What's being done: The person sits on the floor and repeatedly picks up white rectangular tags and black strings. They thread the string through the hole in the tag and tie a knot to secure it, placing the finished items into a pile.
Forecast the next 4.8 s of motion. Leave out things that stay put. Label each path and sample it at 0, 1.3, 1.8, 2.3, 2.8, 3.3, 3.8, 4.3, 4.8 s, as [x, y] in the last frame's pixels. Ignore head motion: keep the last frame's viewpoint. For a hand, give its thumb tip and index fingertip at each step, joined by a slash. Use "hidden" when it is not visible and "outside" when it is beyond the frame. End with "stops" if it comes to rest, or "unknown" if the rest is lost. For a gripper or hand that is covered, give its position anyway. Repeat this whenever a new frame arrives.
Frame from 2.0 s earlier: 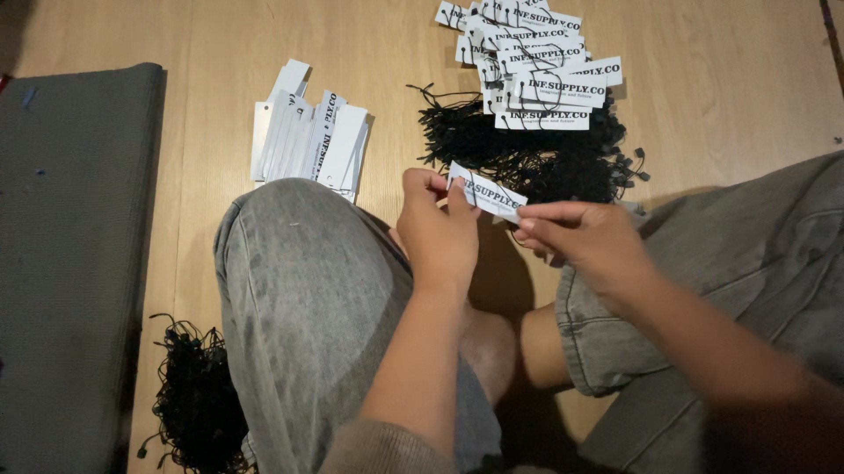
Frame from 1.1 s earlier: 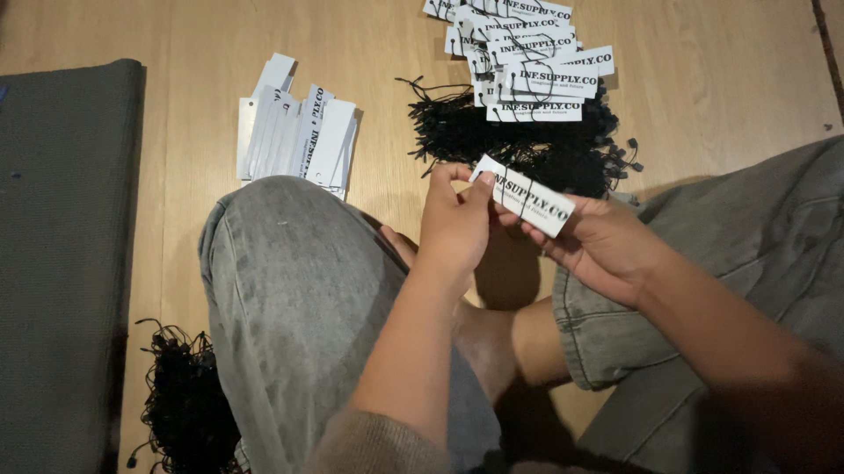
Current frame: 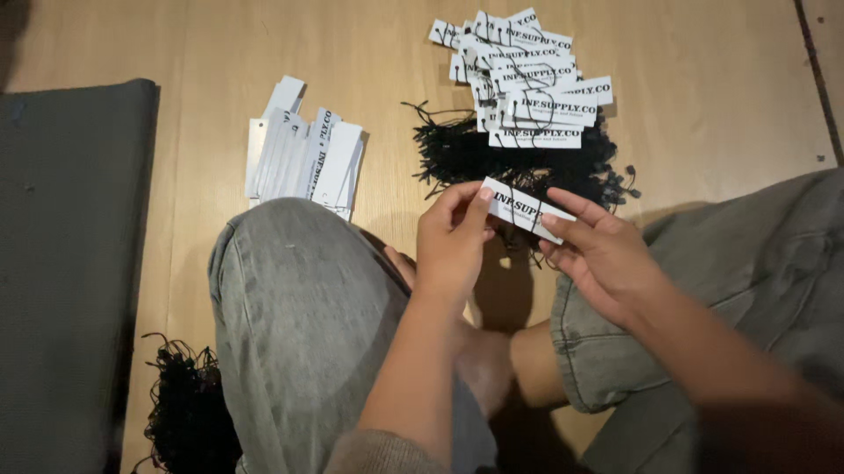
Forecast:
white printed tag with black string: [527, 211] [527, 212] [524, 216] [543, 110] [567, 71] [566, 80] stops
white printed tag: [339, 163] [339, 163] [339, 163] [341, 144] [347, 133] [390, 150] [465, 190] [473, 253] [486, 267]
left hand: [487, 192]/[488, 186] [428, 176]/[423, 156] [397, 188]/[383, 157] [369, 173]/[368, 170] [350, 145]/[347, 141] [397, 145]/[398, 146] [474, 176]/[459, 188] [476, 209]/[480, 205] [483, 230]/[493, 222]
right hand: [544, 221]/[548, 194] [559, 216]/[560, 192] [553, 215]/[553, 195] [568, 105]/[579, 92] [578, 74]/[598, 55] [558, 204]/[543, 193] [525, 286]/[511, 268] [520, 262]/[517, 258] [556, 223]/[546, 219]

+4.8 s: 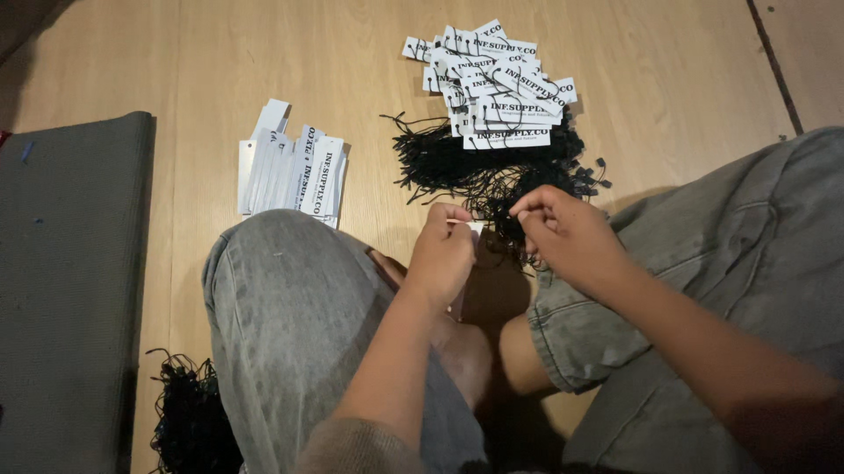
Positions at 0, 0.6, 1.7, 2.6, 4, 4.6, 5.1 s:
white printed tag: [466, 263] [462, 247] [420, 211] [446, 201] [473, 241] [476, 257] [465, 245]
black string: [517, 221] [508, 229] [494, 219] [485, 214] [496, 227] [506, 219] [490, 218]
left hand: [459, 228]/[469, 221] [446, 216]/[448, 206] [415, 202]/[393, 209] [441, 211]/[450, 199] [488, 222]/[476, 219] [492, 212]/[487, 205] [463, 201]/[465, 200]
right hand: [527, 217]/[519, 214] [514, 222]/[509, 221] [503, 218]/[499, 209] [492, 211]/[494, 208] [495, 235]/[486, 224] [500, 216]/[492, 212] [501, 216]/[494, 208]

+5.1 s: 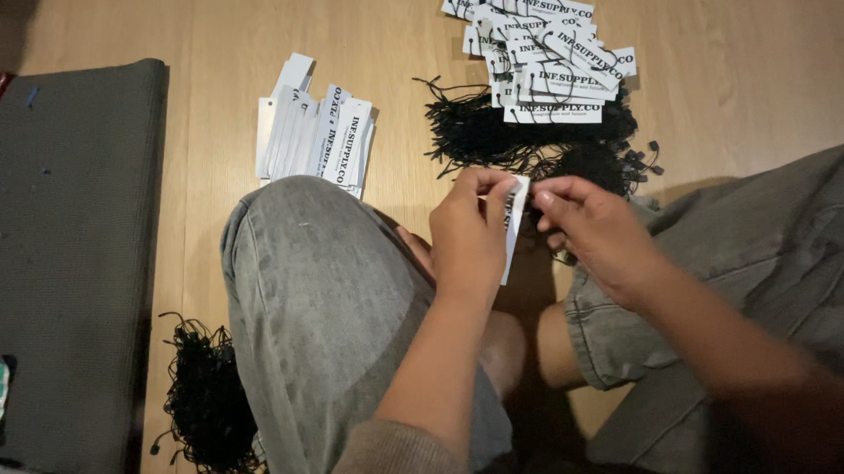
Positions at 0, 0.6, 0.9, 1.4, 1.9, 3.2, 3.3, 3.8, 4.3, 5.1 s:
white printed tag: [512, 229] [576, 179] [552, 207] [558, 242] [557, 217] [561, 217] [555, 215] [541, 207] [492, 212] [514, 185]
black string: [531, 200] [534, 164] [528, 191] [546, 207] [529, 204] [543, 210] [538, 210] [524, 218] [501, 202] [512, 192]
left hand: [506, 179]/[506, 179] [421, 165]/[439, 171] [523, 166]/[514, 172] [559, 215]/[549, 226] [551, 188]/[544, 176] [540, 178]/[553, 161] [532, 182]/[532, 168] [494, 207]/[488, 212] [482, 181]/[473, 185] [475, 183]/[470, 190]
right hand: [543, 199]/[534, 189] [591, 180]/[585, 180] [557, 200]/[544, 196] [563, 178]/[522, 185] [546, 196]/[533, 221] [551, 194]/[538, 198] [559, 187]/[546, 186] [520, 234]/[510, 223] [538, 214]/[526, 201] [541, 212]/[533, 199]

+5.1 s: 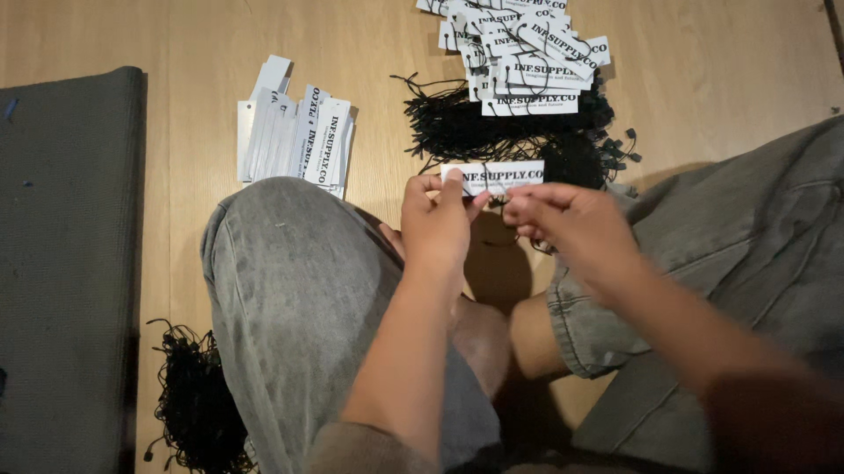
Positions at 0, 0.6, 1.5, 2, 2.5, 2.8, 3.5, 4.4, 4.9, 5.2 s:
white printed tag: [492, 178] [506, 180] [505, 145] [532, 62] stops
black string: [491, 186] [499, 189] [493, 146] [523, 64] stops
white printed tag: hidden hidden hidden hidden hidden hidden [322, 117] [338, 132] [340, 122] [450, 177]
black string: hidden hidden hidden hidden hidden hidden [439, 175] [516, 205] stops
left hand: [451, 177]/[448, 185] [456, 177]/[458, 184] [456, 140]/[450, 155] [338, 150]/[333, 129] [330, 143]/[309, 118] [329, 134]/[323, 129] [322, 135]/[306, 121] [320, 134]/[310, 120] [336, 110]/[320, 99] [452, 155]/[456, 136]
right hand: [517, 204]/[510, 192] [530, 199]/[526, 192] [529, 145]/[527, 148] [565, 52]/[590, 27] [473, 236]/[465, 197] [485, 217]/[486, 213] [447, 184]/[443, 173] [526, 182]/[523, 184] stops

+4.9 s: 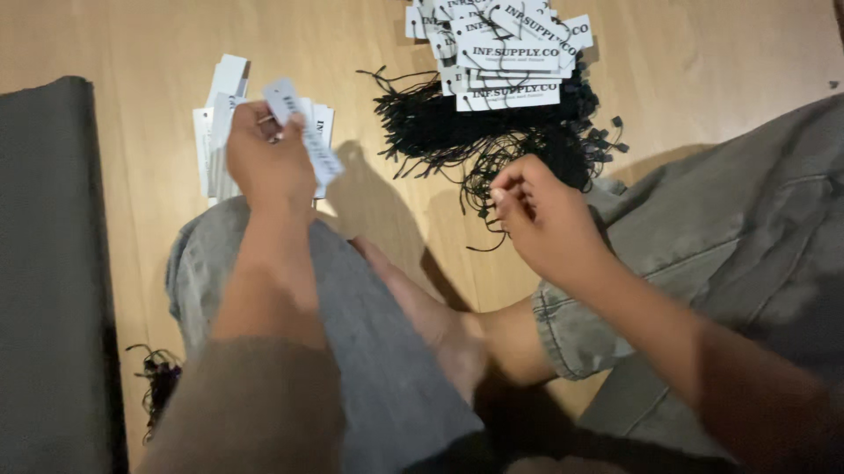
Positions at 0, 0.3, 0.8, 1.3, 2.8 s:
white printed tag: [303, 130] [421, 194] [477, 245] [490, 240] [480, 216]
left hand: [298, 118]/[279, 107] [420, 171]/[425, 148] [472, 202]/[466, 186] [498, 203]/[484, 190] [470, 179]/[474, 178]
right hand: [501, 193]/[499, 187] [500, 196]/[496, 193] [503, 196]/[492, 199] [504, 203]/[489, 197] [483, 212]/[487, 211]

